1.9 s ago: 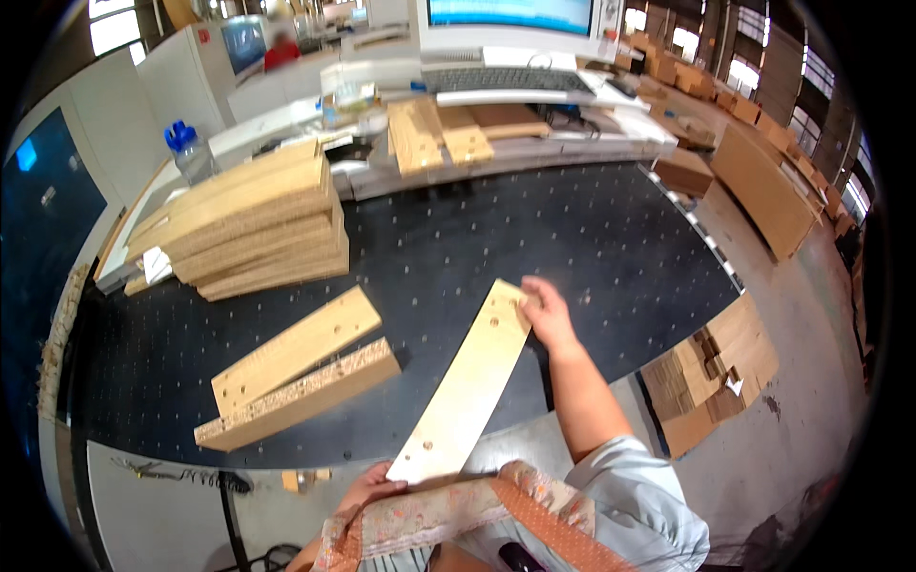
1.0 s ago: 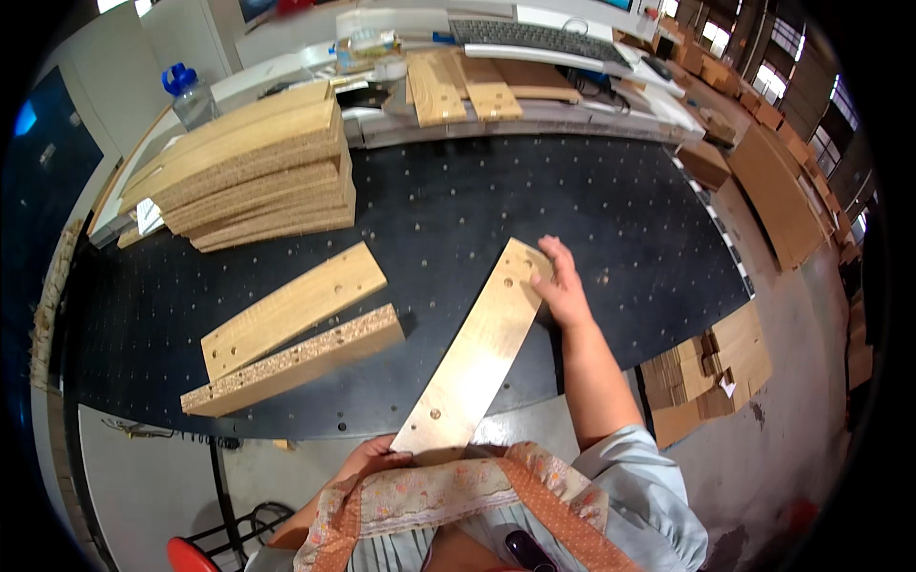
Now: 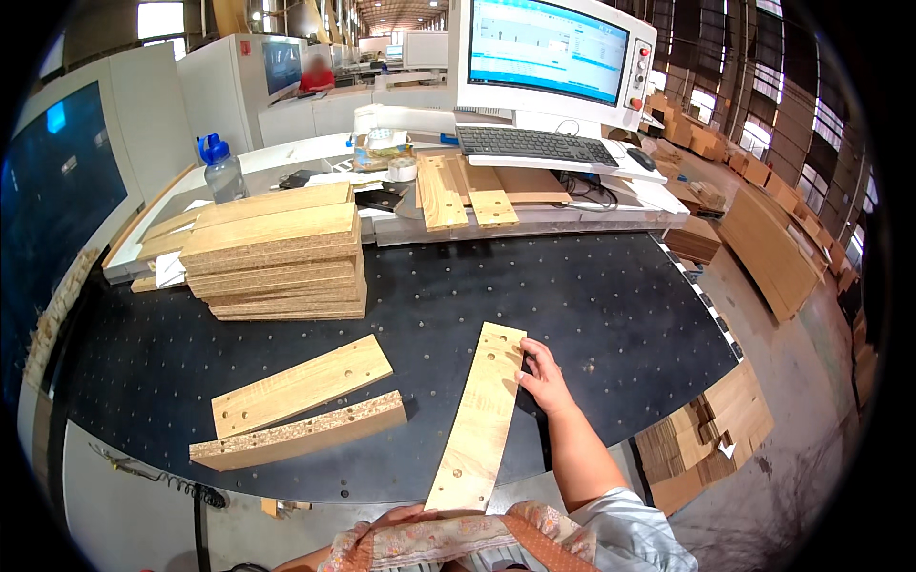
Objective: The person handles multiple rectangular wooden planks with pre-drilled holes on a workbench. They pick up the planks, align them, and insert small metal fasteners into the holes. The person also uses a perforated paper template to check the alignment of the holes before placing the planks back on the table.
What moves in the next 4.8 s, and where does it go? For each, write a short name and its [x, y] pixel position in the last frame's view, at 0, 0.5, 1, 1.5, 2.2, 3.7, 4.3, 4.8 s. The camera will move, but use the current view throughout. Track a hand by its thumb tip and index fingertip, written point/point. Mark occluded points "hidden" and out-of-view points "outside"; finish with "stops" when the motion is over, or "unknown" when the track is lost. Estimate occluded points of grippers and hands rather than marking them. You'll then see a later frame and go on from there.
light wooden plank with drilled holes: [481, 418] [484, 412] [485, 410] [483, 406] [501, 404] stops
left hand: [430, 514]/[438, 511] [416, 507]/[422, 506] [410, 512]/[416, 511] [361, 513]/[372, 510] [307, 446]/[308, 432] [300, 453]/[292, 431] [297, 450]/[289, 426] [301, 444]/[289, 424]
right hand: [517, 375]/[521, 344] [515, 375]/[519, 345] [514, 378]/[516, 348] [471, 433]/[461, 406] [482, 426]/[476, 408] [524, 392]/[528, 374] [520, 437]/[522, 438] [513, 494]/[522, 483]

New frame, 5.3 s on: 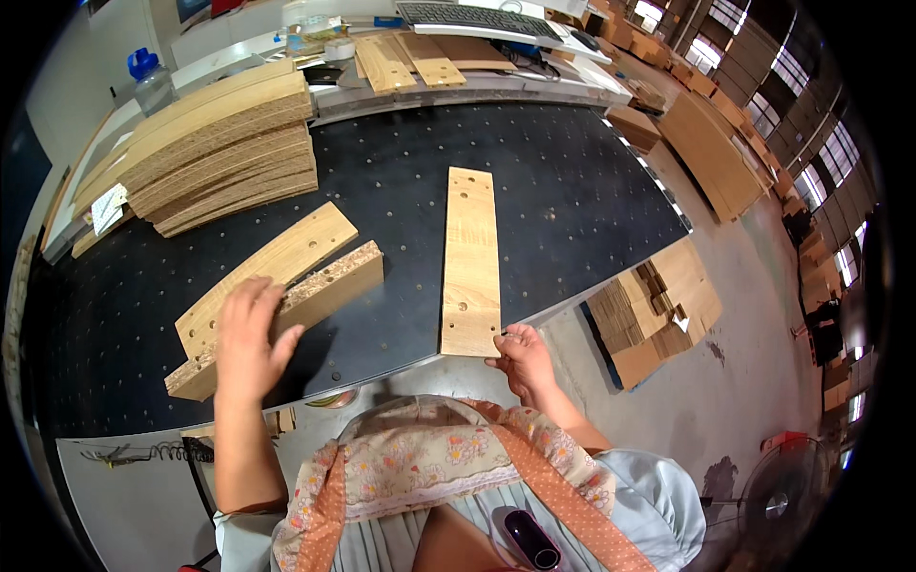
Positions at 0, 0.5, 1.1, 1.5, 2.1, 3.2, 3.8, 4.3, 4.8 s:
light wooden plank with drilled holes: [471, 257] [448, 254] [486, 186] [458, 188] [422, 190] [478, 115] [456, 212] stops
left hand: [293, 330]/[277, 289] [427, 349]/[404, 269] [467, 248]/[445, 180] [462, 261]/[458, 232] [416, 261]/[415, 241] [212, 309]/[197, 291] [254, 312]/[222, 275] [230, 428]/[191, 409] [234, 434]/[196, 422]
right hand: [500, 336]/[508, 328] [467, 331]/[449, 304] [543, 246]/[512, 230] [511, 271]/[484, 250] [479, 274]/[457, 251] [537, 178]/[515, 163] [541, 228]/[547, 209] [403, 94]/[398, 112] [410, 93]/[405, 93]

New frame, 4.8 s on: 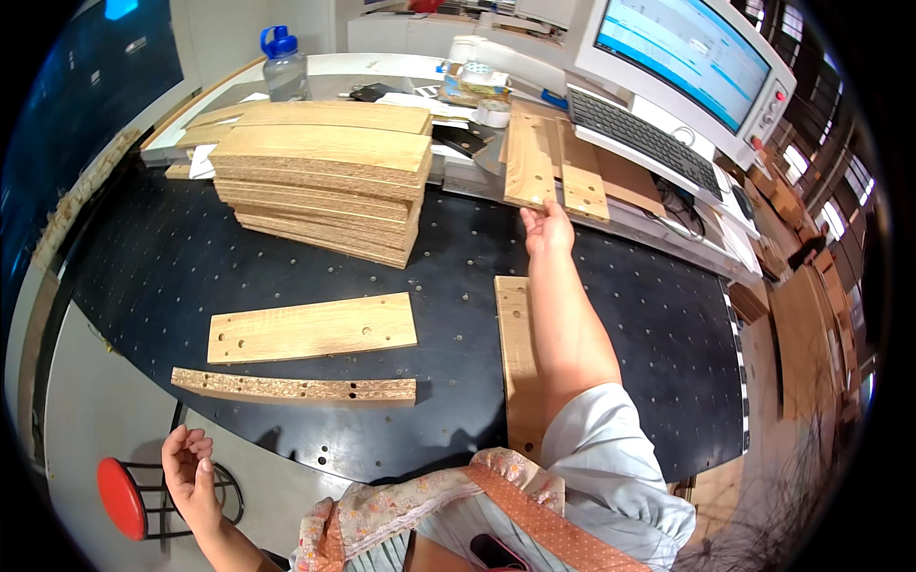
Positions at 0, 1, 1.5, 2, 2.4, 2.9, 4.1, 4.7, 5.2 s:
light wooden plank with drilled holes: [293, 393] [293, 393] [293, 393] [293, 393] [293, 393] [305, 413] [319, 400] [319, 404] [289, 447]
light wooden plank with drilled holes: [293, 385] [293, 385] [293, 385] [293, 385] [293, 385] [310, 447] [348, 433] [326, 437] [357, 412]
left hand: [205, 457]/[180, 424] [178, 455]/[158, 423] [196, 435]/[173, 394] [251, 430]/[243, 372] [171, 392]/[161, 331] [207, 416]/[206, 408] [212, 403]/[216, 397] [210, 405]/[212, 389] [174, 394]/[191, 386]
right hand: [547, 200]/[542, 197] [527, 196]/[522, 192] [607, 404]/[620, 363] [561, 479]/[569, 445] [462, 410]/[474, 374] [460, 423]/[461, 416] [471, 413]/[468, 406] [468, 421]/[473, 400] [425, 521]/[430, 518]

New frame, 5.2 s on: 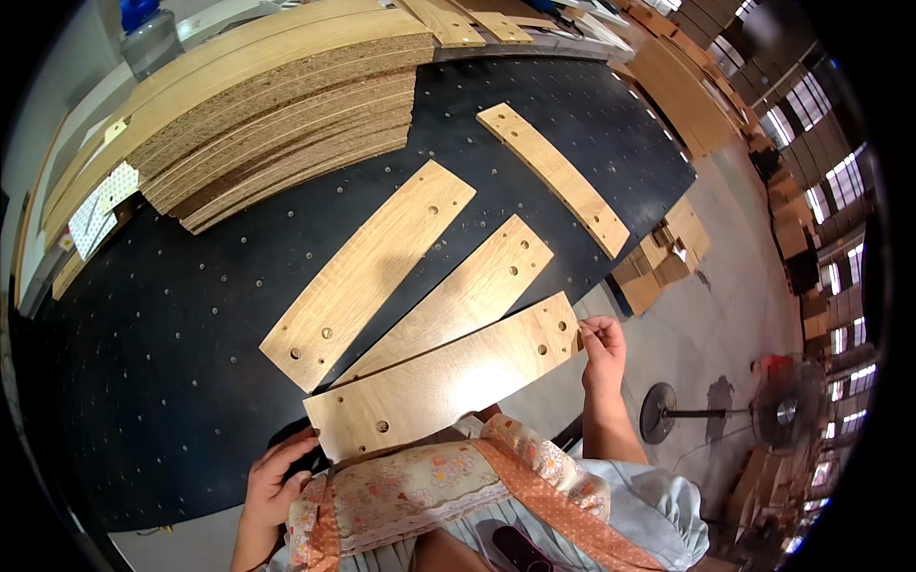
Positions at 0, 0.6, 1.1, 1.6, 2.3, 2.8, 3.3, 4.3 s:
light wooden plank with drilled holes: [366, 269] [366, 269] [366, 269] [366, 269] [366, 269] [366, 269] [369, 225] [415, 295]
light wooden plank with drilled holes: [449, 380] [434, 330] [463, 299] [443, 307] [523, 393] [463, 329] [470, 346] [470, 346]
light wooden plank with drilled holes: [449, 303] [430, 318] [415, 329] [405, 328] [377, 325] hidden hidden hidden
left hand: [308, 473]/[311, 444] [322, 441]/[325, 408] [388, 477]/[377, 439] [445, 370]/[432, 299] [324, 438]/[311, 387] [408, 412]/[406, 332] [341, 296]/[314, 236] [500, 186]/[481, 236]
right hand: [585, 326]/[586, 320] [557, 245]/[561, 227] [572, 211]/[565, 201] [553, 236]/[556, 222] [555, 405]/[575, 417] [559, 307]/[555, 294] [546, 297]/[547, 286] [478, 220]/[472, 176]

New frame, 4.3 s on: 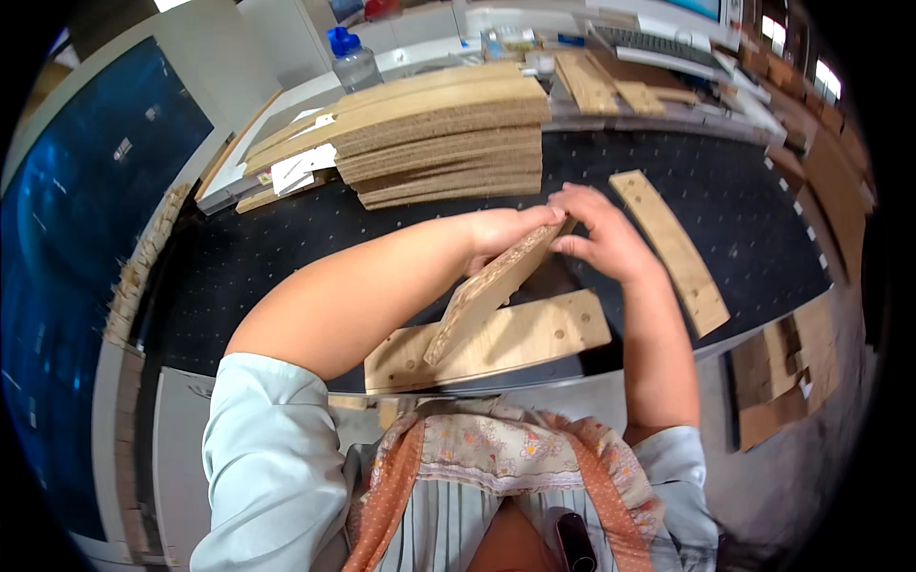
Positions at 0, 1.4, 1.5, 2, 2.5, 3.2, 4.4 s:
light wooden plank with drilled holes: [495, 286] [571, 301] [590, 305] [694, 259] [689, 250] stops
light wooden plank with drilled holes: [491, 340] [491, 340] [491, 340] [491, 340] [476, 312] [474, 305] [474, 305]
left hand: [560, 209]/[553, 254] [528, 305]/[575, 273] [550, 305]/[600, 277] [508, 360]/[532, 291] [462, 359]/[492, 303] [281, 250]/[279, 236] [310, 171]/[308, 175]
right hand: [557, 244]/[556, 207] [657, 372]/[664, 342] [669, 387]/[676, 353] [729, 347]/[734, 330] [776, 331]/[805, 321] [320, 305]/[322, 273] [312, 166]/[309, 165]

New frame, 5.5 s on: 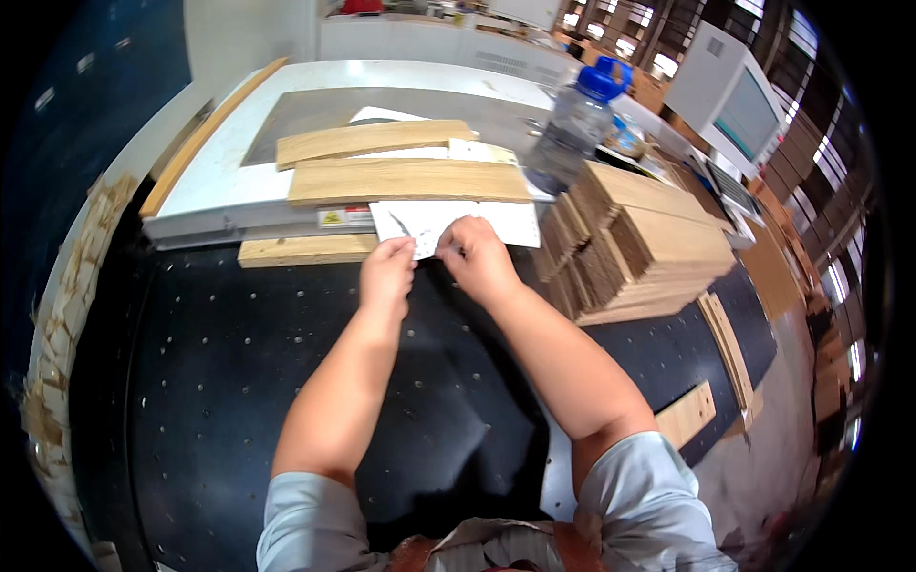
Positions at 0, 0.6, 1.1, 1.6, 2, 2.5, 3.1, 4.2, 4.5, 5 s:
light wooden plank with drilled holes: [678, 420] [678, 420] [678, 420] [698, 406] [677, 411] [651, 422] [649, 418] [641, 414] [669, 417] [695, 414]
light wooden plank with drilled holes: [631, 442] [631, 442] hidden hidden hidden [626, 435] [615, 435] [621, 412] [648, 401] [645, 450]
left hand: [414, 242]/[416, 245] [555, 404]/[558, 397] [685, 388]/[686, 375] [707, 402]/[712, 379] [686, 427]/[690, 372] [662, 436]/[664, 380] [666, 414]/[663, 367] [655, 499]/[639, 471] [688, 466]/[665, 464] [680, 473]/[679, 459]
right hand: [445, 250]/[447, 249] [686, 442]/[688, 442] [714, 399]/[715, 398] [720, 406]/[721, 404] [751, 401]/[753, 399] [751, 398]/[753, 394] [744, 399]/[748, 395] [743, 410]/[743, 408] [729, 433]/[730, 431] [716, 437]/[719, 436]

